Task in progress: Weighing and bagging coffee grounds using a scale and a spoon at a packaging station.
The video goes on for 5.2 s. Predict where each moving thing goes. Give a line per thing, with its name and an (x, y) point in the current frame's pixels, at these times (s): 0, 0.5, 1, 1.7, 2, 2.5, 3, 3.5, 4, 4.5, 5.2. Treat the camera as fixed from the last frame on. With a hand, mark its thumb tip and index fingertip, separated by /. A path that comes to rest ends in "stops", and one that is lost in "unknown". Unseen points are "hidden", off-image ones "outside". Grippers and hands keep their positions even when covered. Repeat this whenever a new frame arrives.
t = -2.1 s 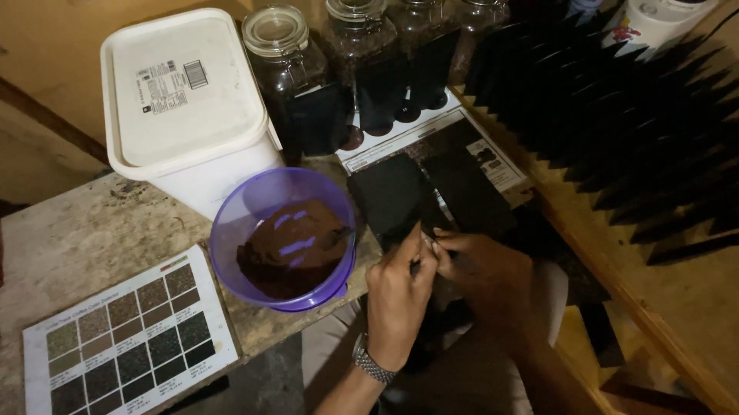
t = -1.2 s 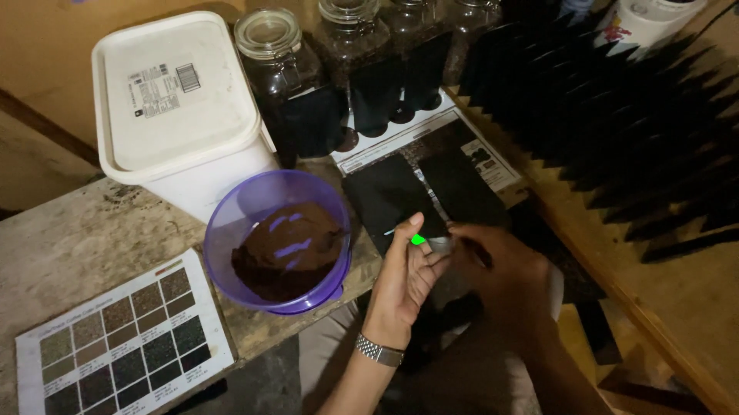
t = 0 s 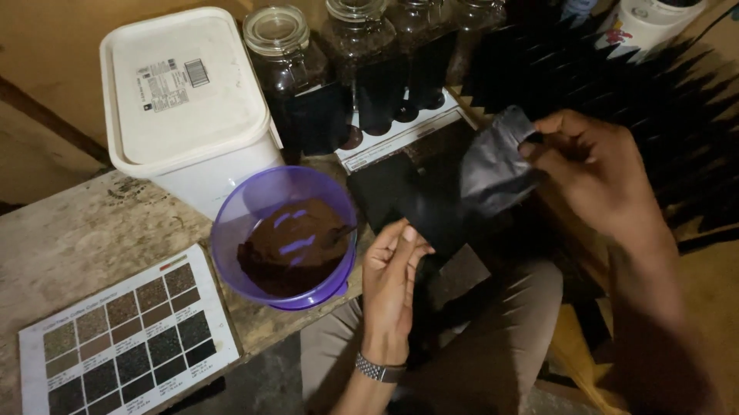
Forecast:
black foil coffee pouch: (473, 190) (464, 196) (463, 200) (363, 201) (267, 182) (156, 223) (171, 215) (161, 224) (134, 229) (152, 232) (167, 232)
metal spoon: (344, 231) (344, 231) (344, 231) (344, 231) (344, 231) (343, 230) (343, 230) (330, 213) (299, 227) (309, 228) (331, 208)
left hand: (413, 230)/(419, 220) (424, 251)/(406, 224) (411, 250)/(409, 245) (302, 253)/(312, 253) (199, 255)/(184, 228) (201, 229)/(175, 204) (228, 215)/(136, 203) (202, 229)/(158, 220) (188, 230)/(145, 209) (180, 230)/(167, 216) (193, 224)/(163, 207)
right hand: (526, 148)/(518, 145) (509, 153)/(507, 148) (510, 153)/(507, 145) (431, 170)/(437, 167) (339, 165)/(350, 143) (288, 258)/(250, 228) (340, 240)/(339, 222) (329, 213)/(341, 218) (303, 231)/(304, 231) (308, 225)/(312, 231) (357, 203)/(350, 192)

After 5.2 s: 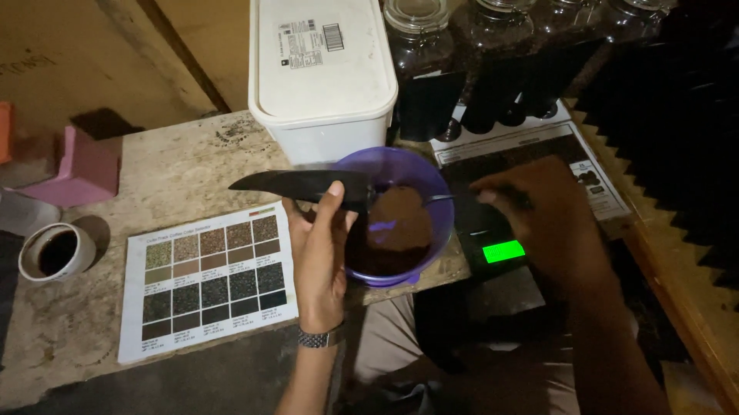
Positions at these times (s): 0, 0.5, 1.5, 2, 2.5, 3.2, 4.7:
black foil coffee pouch: (303, 187) (317, 185) (280, 189) (271, 191) (277, 187) (296, 190) (335, 187)
metal spoon: (436, 198) (430, 192) (421, 187) (400, 190) (394, 224) (431, 210) (410, 192)
left hand: (336, 186)/(297, 162) (349, 183)/(307, 164) (301, 185)/(269, 204) (291, 186)/(260, 200) (299, 181)/(268, 195) (319, 194)/(281, 192) (370, 184)/(320, 161)
right hand: (479, 201)/(474, 188) (481, 195)/(470, 183) (448, 196)/(445, 182) (413, 188)/(417, 189) (408, 226)/(409, 232) (454, 204)/(453, 198) (427, 195)/(422, 188)

